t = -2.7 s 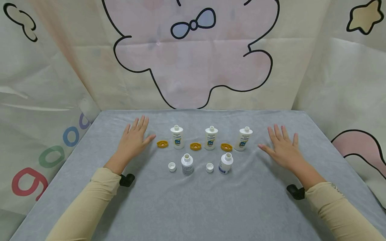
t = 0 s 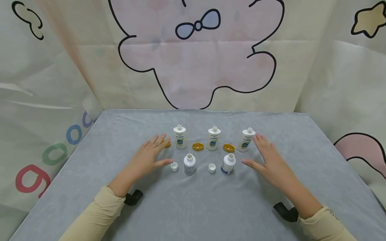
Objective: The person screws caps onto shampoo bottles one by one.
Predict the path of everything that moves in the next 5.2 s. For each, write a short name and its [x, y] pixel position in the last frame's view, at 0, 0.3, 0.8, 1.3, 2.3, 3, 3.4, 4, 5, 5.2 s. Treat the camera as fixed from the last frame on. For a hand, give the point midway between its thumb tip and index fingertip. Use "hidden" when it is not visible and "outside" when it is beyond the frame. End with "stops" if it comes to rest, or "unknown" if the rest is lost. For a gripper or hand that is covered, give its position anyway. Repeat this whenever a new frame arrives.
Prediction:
small white round bottle: [190, 165] [190, 165] [190, 165] [190, 165] [190, 165] [190, 164] [190, 164] [195, 158] [199, 156] [200, 155]
small white screw cap: [174, 167] [174, 167] [174, 167] [174, 167] [174, 167] [174, 166] [174, 166] [173, 145] [184, 145] [184, 145]
left hand: [173, 151] [175, 155] [177, 160] [178, 162] [179, 163] [178, 164] [178, 167] [178, 150] [190, 147] [192, 146]
right hand: [251, 148] [247, 149] [238, 152] [227, 154] [197, 163] [191, 163] [191, 163] [196, 158] [199, 154] [200, 154]

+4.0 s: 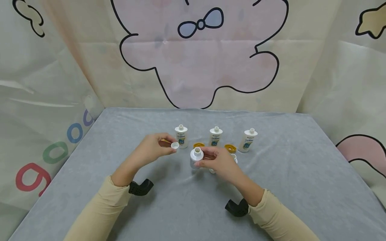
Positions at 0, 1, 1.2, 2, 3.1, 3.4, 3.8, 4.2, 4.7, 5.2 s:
small white screw cap: [175, 145] [186, 145] [186, 145] [188, 142] [192, 146] stops
left hand: [179, 150] [191, 147] [193, 146] [192, 141] [197, 146] [197, 143] [195, 143] [196, 144] [195, 142] [196, 141]

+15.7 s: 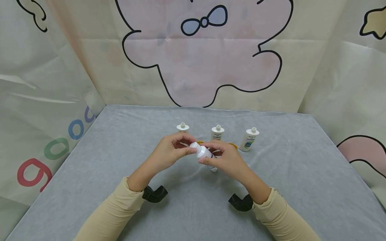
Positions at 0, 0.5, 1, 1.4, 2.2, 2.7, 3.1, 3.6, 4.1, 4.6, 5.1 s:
small white round bottle: [206, 155] [205, 155] [206, 156] [206, 155] [206, 155] [205, 157] [198, 157] [192, 161] stops
left hand: [199, 147] [200, 147] [200, 147] [200, 147] [199, 147] [199, 147] [199, 146] [197, 150] [198, 152] [199, 151] [208, 153]
right hand: [202, 154] [202, 154] [202, 154] [202, 154] [202, 154] [202, 156] [198, 154] [194, 157] [194, 158] [197, 156] [212, 147]

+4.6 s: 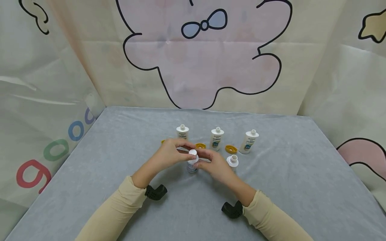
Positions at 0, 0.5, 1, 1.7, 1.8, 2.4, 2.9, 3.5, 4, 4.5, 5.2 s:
small white screw cap: [214, 171] [214, 171] [214, 171] [216, 168] [216, 169] [223, 175] [223, 175] [222, 155] [216, 147] stops
left hand: [199, 153] [207, 155] [222, 164] [224, 168] [223, 169] [223, 173] [228, 178] [229, 157] [221, 149] stops
right hand: [196, 158] [212, 149] [233, 151] [233, 163] [233, 164] [233, 163] [234, 163] [235, 157] [233, 154] [232, 155] [230, 157]

